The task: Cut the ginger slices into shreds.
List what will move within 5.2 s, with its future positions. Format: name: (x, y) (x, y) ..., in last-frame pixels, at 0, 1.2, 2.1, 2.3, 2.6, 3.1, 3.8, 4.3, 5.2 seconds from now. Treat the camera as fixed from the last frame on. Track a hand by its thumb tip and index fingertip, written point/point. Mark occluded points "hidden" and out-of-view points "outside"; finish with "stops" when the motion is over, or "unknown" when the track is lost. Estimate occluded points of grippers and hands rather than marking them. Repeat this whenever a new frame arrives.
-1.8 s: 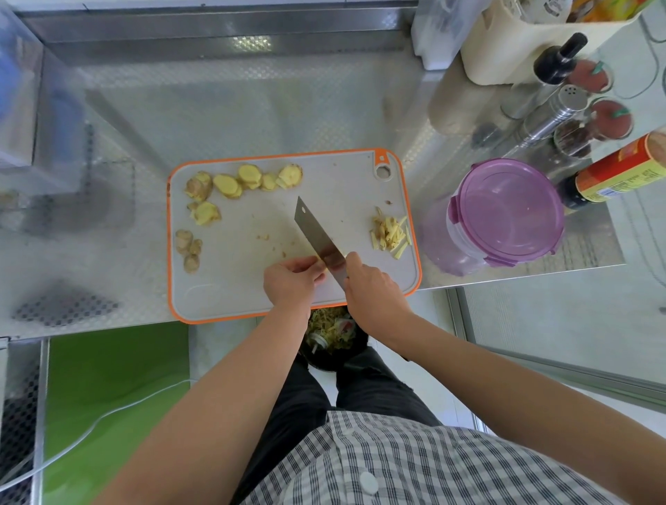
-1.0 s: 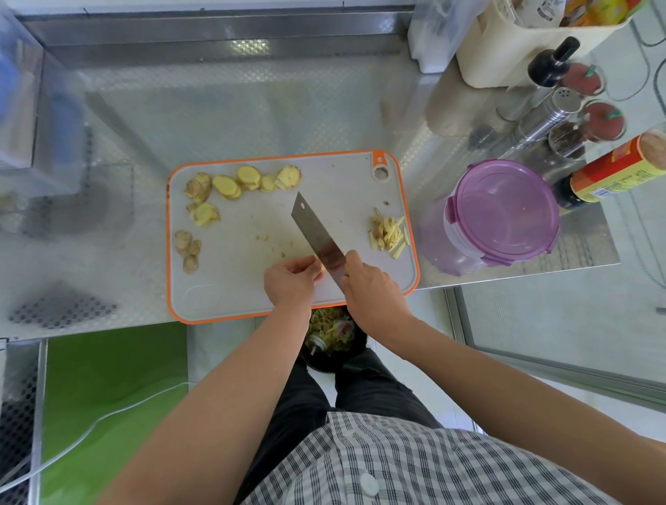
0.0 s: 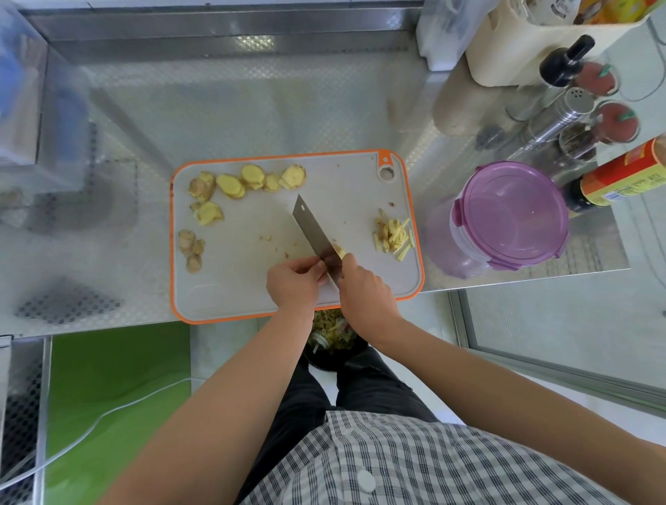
steel cleaver with black handle: (324, 249) (370, 225) (343, 238) (344, 240) (346, 241) (342, 247) (340, 248) (342, 252) (334, 241)
stack of ginger slices: (337, 252) (394, 225) hidden hidden hidden hidden hidden hidden hidden
stack of ginger slices: (293, 176) (293, 176) (327, 250) (325, 252) (325, 254) (323, 260) stops
left hand: (323, 267)/(322, 260) (306, 209)/(298, 192) (309, 270)/(321, 239) (317, 276)/(317, 241) (323, 271)/(323, 242) (323, 271)/(314, 257) (318, 278)/(319, 273) (309, 281)/(317, 277) (315, 277)/(316, 279)
right hand: (351, 280)/(347, 268) (386, 245)/(387, 240) (365, 266)/(369, 265) (368, 268)/(370, 267) (368, 271)/(373, 273) (363, 275)/(369, 277) (362, 274)/(367, 276) (370, 281)/(366, 279) (360, 273)/(360, 271)

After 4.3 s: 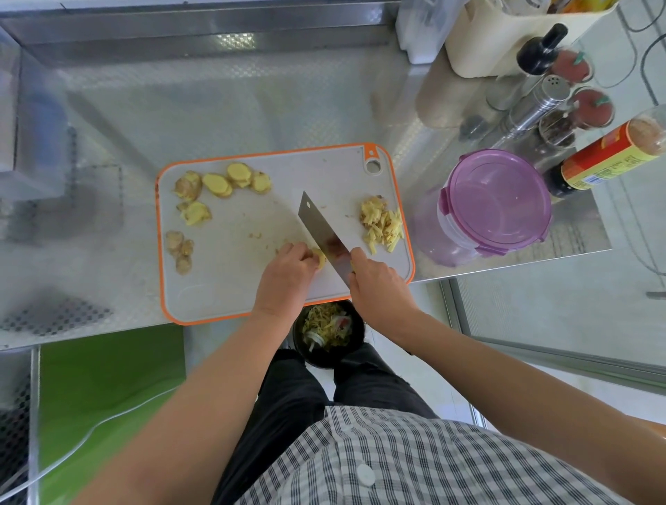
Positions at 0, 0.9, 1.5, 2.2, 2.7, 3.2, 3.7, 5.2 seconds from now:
steel cleaver with black handle: (332, 245) (324, 234) (318, 237) (318, 240) (318, 243) stops
stack of ginger slices: (316, 256) (314, 258) (313, 258) (312, 257) (311, 258) (302, 258) (312, 262) (311, 264)
left hand: (301, 276)/(309, 271) (307, 272)/(308, 274) (307, 272)/(309, 271) (309, 274)/(309, 272) (306, 274)/(308, 274) (309, 256)/(302, 249) (310, 258)/(307, 262) (312, 262)/(308, 265)
right hand: (361, 273)/(358, 271) (351, 265)/(351, 263) (345, 266)/(345, 264) (345, 268)/(345, 267) (354, 274)/(347, 269) (346, 274)/(339, 267) (352, 272)/(348, 267) (347, 273)/(344, 270)

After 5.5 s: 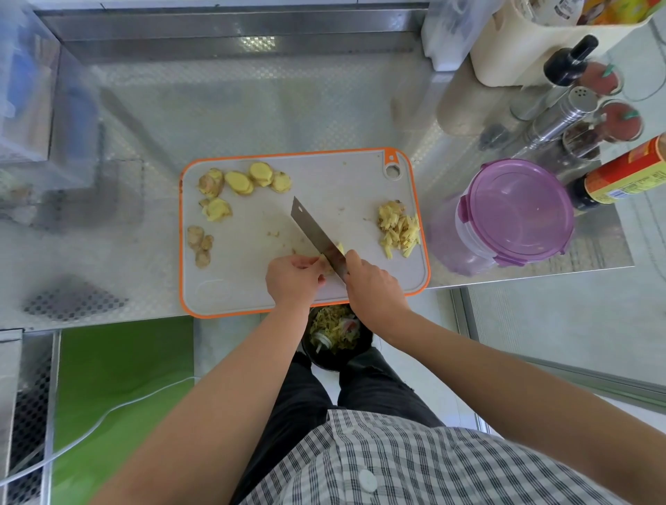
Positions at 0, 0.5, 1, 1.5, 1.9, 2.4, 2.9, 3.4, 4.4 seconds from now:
stack of ginger slices: (326, 261) (326, 267) (328, 260) (326, 263) (328, 261) (323, 265) (325, 265) (332, 259) (345, 250)

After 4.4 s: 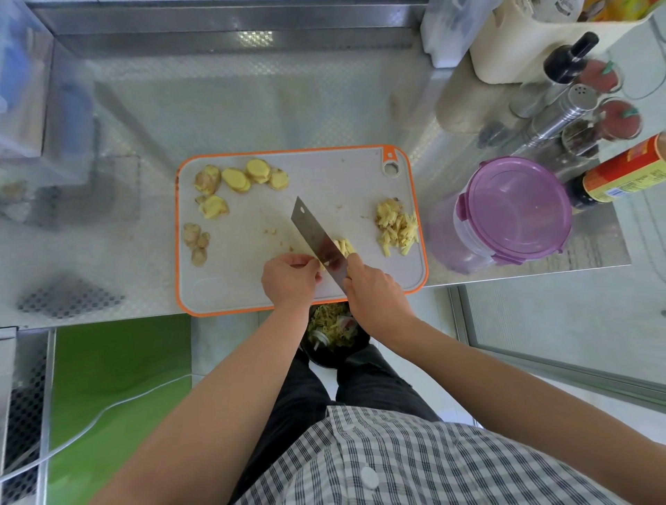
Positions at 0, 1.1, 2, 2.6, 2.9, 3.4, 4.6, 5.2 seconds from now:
steel cleaver with black handle: (325, 249) (325, 244) (350, 203) (351, 197) (341, 195) (327, 196) (323, 228) (326, 223)
stack of ginger slices: (342, 248) (348, 244) (391, 205) hidden hidden hidden hidden hidden
small stack of ginger slices: (279, 179) (279, 179) (279, 179) (283, 183) (302, 201) (297, 228) (316, 251) (314, 251)
left hand: (315, 262)/(316, 261) (295, 251)/(300, 255) (279, 198)/(278, 167) (278, 193)/(281, 175) (310, 210)/(303, 198) (301, 236)/(291, 215) (310, 267)/(308, 263) (311, 267)/(309, 266)
right hand: (352, 276)/(353, 275) (346, 272)/(351, 268) (366, 224)/(371, 223) (366, 220)/(373, 221) (353, 218)/(362, 219) (338, 217)/(347, 221) (350, 251)/(355, 252) (348, 252)/(349, 250)

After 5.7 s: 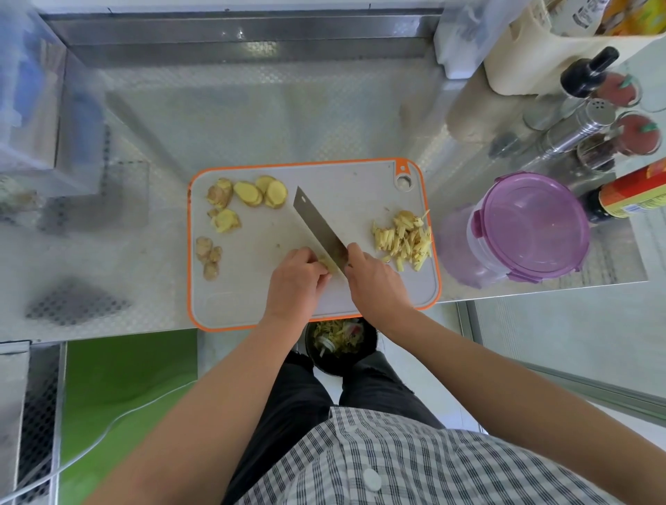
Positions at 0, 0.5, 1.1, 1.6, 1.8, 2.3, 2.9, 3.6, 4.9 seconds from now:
steel cleaver with black handle: (328, 238) (329, 244) (325, 246) (326, 244) (323, 249) (322, 251) (324, 252) (322, 253) (316, 259)
left hand: (323, 282)/(321, 281) (324, 282)/(322, 279) (322, 280)/(322, 280) (320, 275)/(321, 274) (324, 269)/(319, 268) (321, 265)/(319, 268) (320, 264)/(320, 269) (320, 264)/(320, 267) (290, 260)/(292, 265)
right hand: (356, 269)/(353, 266) (359, 276)/(354, 270) (357, 277)/(354, 273) (356, 275)/(355, 273) (358, 280)/(352, 275) (356, 280)/(350, 273) (355, 281)/(350, 275) (354, 284)/(351, 279) (336, 287)/(339, 282)

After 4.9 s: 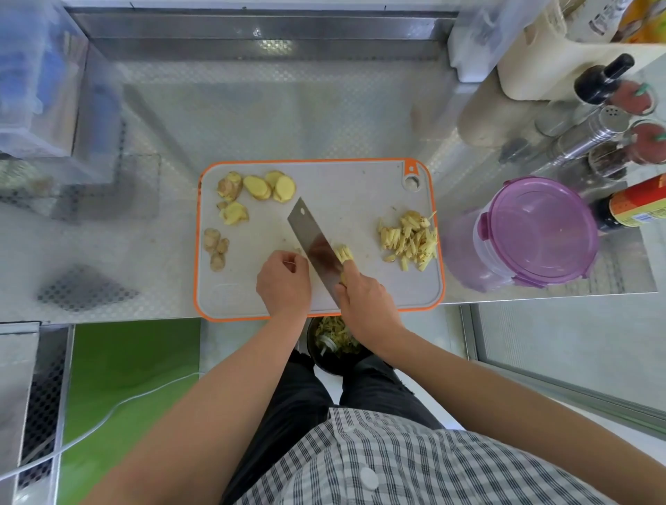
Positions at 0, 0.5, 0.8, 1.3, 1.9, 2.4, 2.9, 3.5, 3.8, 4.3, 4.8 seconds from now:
steel cleaver with black handle: (322, 254) (382, 230) (383, 217) (358, 213) (351, 216) (350, 241) (345, 247) (341, 246) (334, 241) stops
stack of oval ginger slices: (284, 188) (284, 188) (284, 188) (287, 191) (329, 239) (322, 249) (323, 255) stops
left hand: (295, 254)/(297, 259) (306, 229)/(298, 214) (290, 201)/(280, 165) (286, 201)/(283, 183) (334, 254)/(327, 236) (326, 258)/(317, 237) (328, 264)/(316, 247) (318, 274)/(319, 262) stops
right hand: (340, 283)/(343, 278) (393, 256)/(395, 256) (394, 243)/(396, 242) (375, 237)/(381, 240) (369, 241)/(375, 244) (378, 271)/(376, 269) (372, 276)/(372, 274) (372, 273)/(367, 269) (367, 274)/(361, 267) (368, 269)/(363, 265) (365, 267)/(362, 264)

